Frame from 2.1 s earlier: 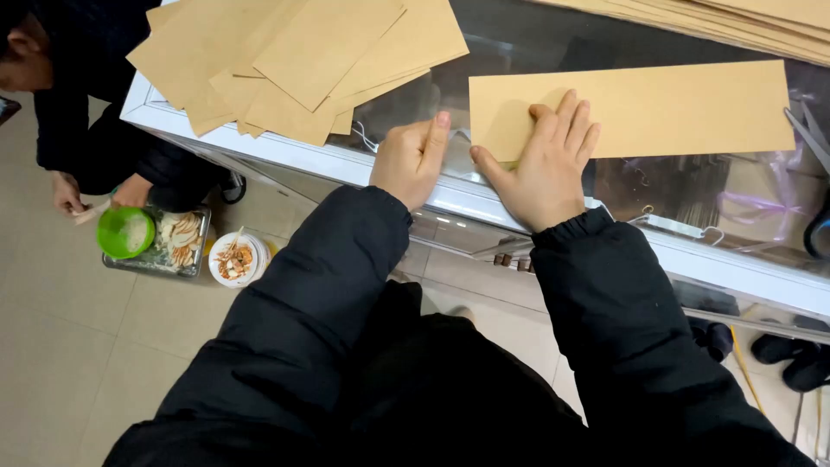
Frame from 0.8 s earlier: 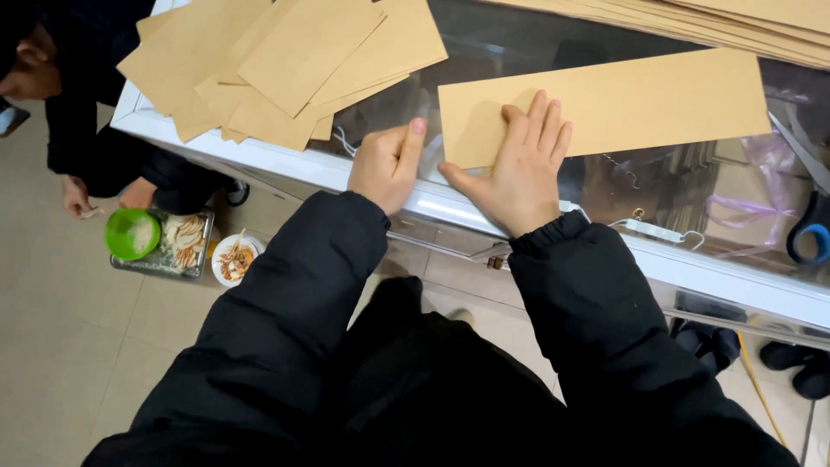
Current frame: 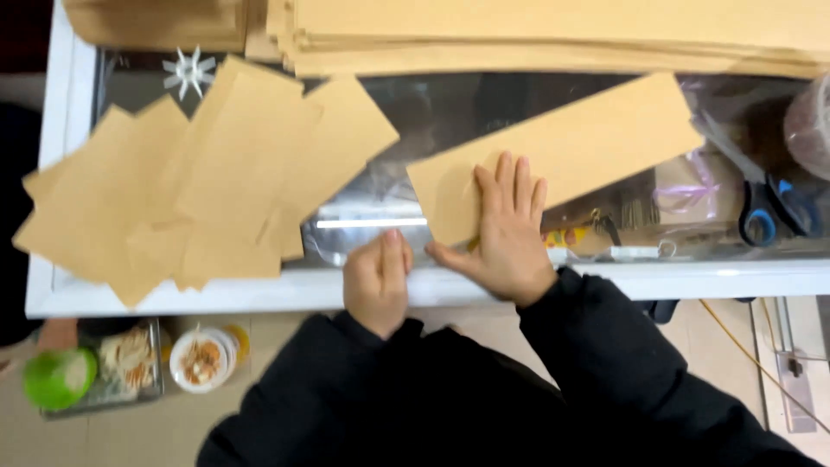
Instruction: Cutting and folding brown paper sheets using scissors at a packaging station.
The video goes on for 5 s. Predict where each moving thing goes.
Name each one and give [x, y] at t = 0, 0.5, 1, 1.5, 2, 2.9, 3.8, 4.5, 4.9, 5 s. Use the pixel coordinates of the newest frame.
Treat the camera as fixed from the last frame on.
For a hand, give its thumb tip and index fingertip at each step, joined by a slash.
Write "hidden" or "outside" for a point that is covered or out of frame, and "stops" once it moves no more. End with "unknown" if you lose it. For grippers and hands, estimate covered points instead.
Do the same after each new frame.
long brown paper strip: [555, 161] [544, 159] [545, 158] [515, 167] [539, 170] [408, 168] [380, 163] [361, 162] stops
black and blue scissors: [752, 179] [752, 179] [752, 179] [752, 179] [752, 179] [752, 179] [737, 179] [631, 186] [601, 184] [601, 184]
left hand: [388, 231]/[404, 274] [391, 236]/[404, 277] [392, 218]/[369, 198] [402, 218]/[389, 219] [426, 256]/[446, 262] [495, 213]/[494, 192] [493, 212]/[489, 212] [482, 191]/[479, 186] [483, 194]/[479, 182] [484, 197]/[481, 184]
right hand: [429, 254]/[478, 171] [428, 245]/[476, 164] [443, 243]/[452, 175] [412, 263]/[446, 188] [465, 260]/[452, 189] [526, 221]/[523, 204] [760, 222]/[768, 185] [630, 227]/[646, 193] [589, 234]/[605, 206] [586, 236]/[606, 210]

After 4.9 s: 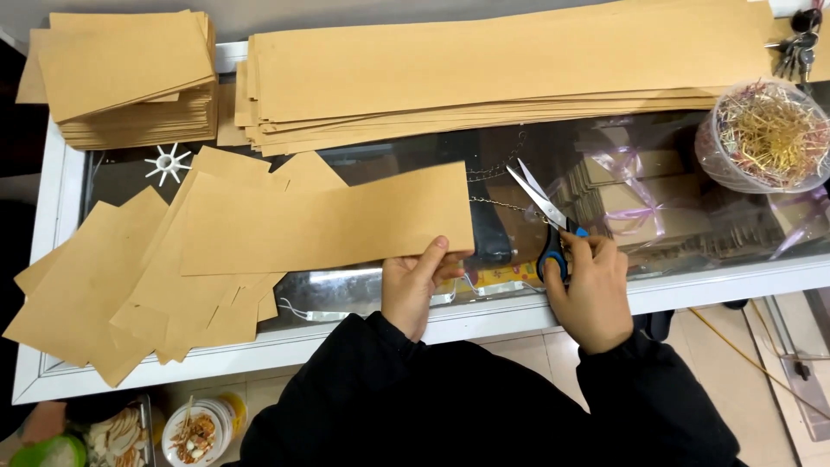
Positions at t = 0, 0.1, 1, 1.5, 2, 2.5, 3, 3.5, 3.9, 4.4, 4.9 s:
black and blue scissors: [555, 218] [555, 219] [512, 247] [523, 228] [517, 227] stops
left hand: [447, 240]/[444, 229] [449, 243]/[446, 230] [457, 246]/[452, 230] [469, 256]/[453, 231] [522, 300]/[494, 221] [506, 294]/[479, 217] [508, 285]/[473, 220] [513, 276]/[485, 229] [516, 281]/[498, 233] [506, 275]/[487, 239] [458, 281]/[462, 256]
right hand: [554, 264]/[563, 238] [551, 267]/[565, 240] [493, 288]/[513, 240] [518, 271]/[542, 233] [511, 273]/[530, 239] [511, 269]/[520, 245] [516, 271]/[509, 265] [520, 272]/[508, 270] [522, 274]/[516, 272] [531, 260]/[520, 260] [547, 258]/[527, 260]

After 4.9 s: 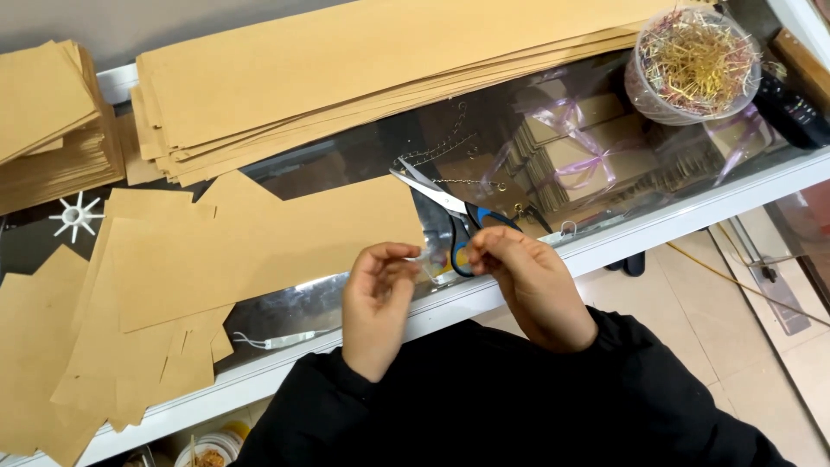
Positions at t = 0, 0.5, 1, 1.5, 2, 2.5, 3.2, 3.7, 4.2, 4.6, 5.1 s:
long brown paper strip: [268, 252] [268, 252] [268, 252] [268, 252] [268, 252] [268, 252] [268, 252] [268, 252] [268, 252] [276, 252] [267, 301]
left hand: [407, 277]/[405, 251] [439, 246]/[441, 238] [488, 247]/[502, 242] [488, 260]/[500, 258] [492, 275]/[494, 272] [464, 268]/[475, 283] [465, 254]/[475, 252] [451, 236]/[460, 235] [418, 219]/[428, 224] [382, 242]/[387, 265] [365, 286]/[332, 254]
right hand: [488, 236]/[471, 242] [517, 223]/[500, 244] [499, 246]/[479, 272] [491, 257]/[476, 288] [478, 265]/[467, 298] [478, 269]/[474, 304] [473, 253]/[464, 287] [461, 232]/[454, 264] [430, 220]/[425, 252] [406, 246]/[400, 223] [384, 297]/[378, 244]

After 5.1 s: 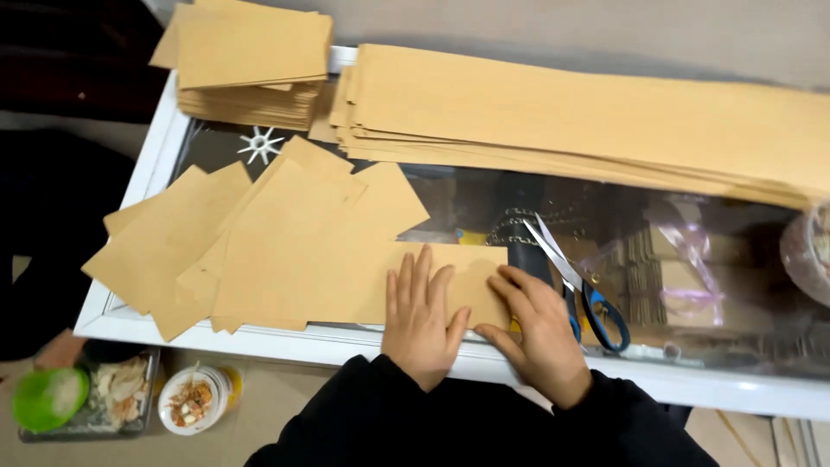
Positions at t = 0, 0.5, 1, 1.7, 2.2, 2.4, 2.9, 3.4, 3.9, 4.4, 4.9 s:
long brown paper strip: [363, 280] [367, 271] [382, 257] [397, 267] [376, 261] [377, 261] [353, 251] stops
black and blue scissors: [571, 276] [571, 276] [571, 276] [571, 276] [571, 280] [568, 281] [533, 317] [519, 324] [521, 326] [519, 325] [513, 324]
left hand: [466, 311]/[449, 269] [469, 311]/[450, 262] [470, 329]/[479, 332] [482, 306]/[474, 283] [485, 287]/[480, 273] [494, 287]/[498, 284] [487, 252]/[491, 223] [483, 265]/[509, 254] [484, 266]/[511, 257] [484, 265]/[510, 250] [478, 265]/[503, 250]
right hand: [478, 328]/[493, 279] [476, 327]/[487, 244] [488, 279]/[504, 230] [584, 293]/[555, 280] [556, 335]/[587, 295] [558, 326]/[583, 289] [522, 382]/[539, 313] [505, 405]/[525, 317] [504, 404]/[525, 319] [497, 404]/[527, 319] [493, 400]/[523, 322]

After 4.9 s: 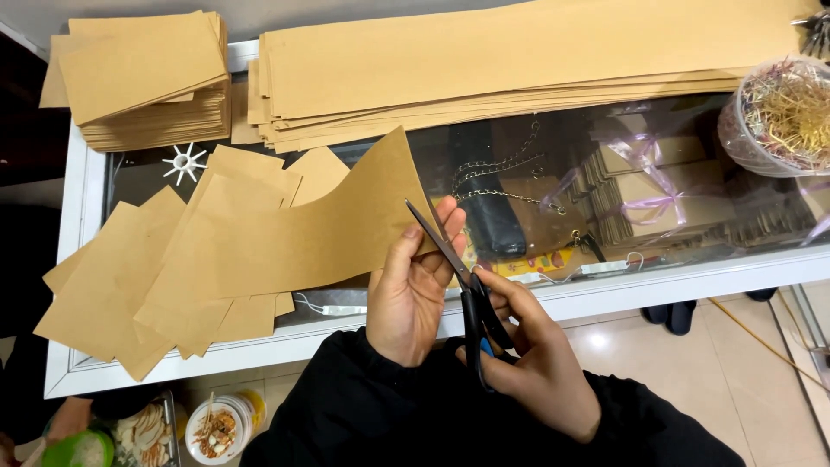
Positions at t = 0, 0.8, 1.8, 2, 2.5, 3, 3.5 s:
long brown paper strip: [296, 246] [295, 251] [308, 260] [309, 260] [315, 260] stops
black and blue scissors: [466, 276] [465, 278] [475, 275] [477, 273] stops
left hand: [414, 227]/[440, 207] [413, 229]/[431, 206] [438, 243]/[456, 222] [441, 239]/[459, 220] [447, 245]/[466, 230] [446, 249]/[469, 237] [452, 252]/[471, 239]
right hand: [461, 353]/[475, 272] [464, 347]/[476, 275] [467, 342]/[480, 274] [475, 337]/[482, 271] stops

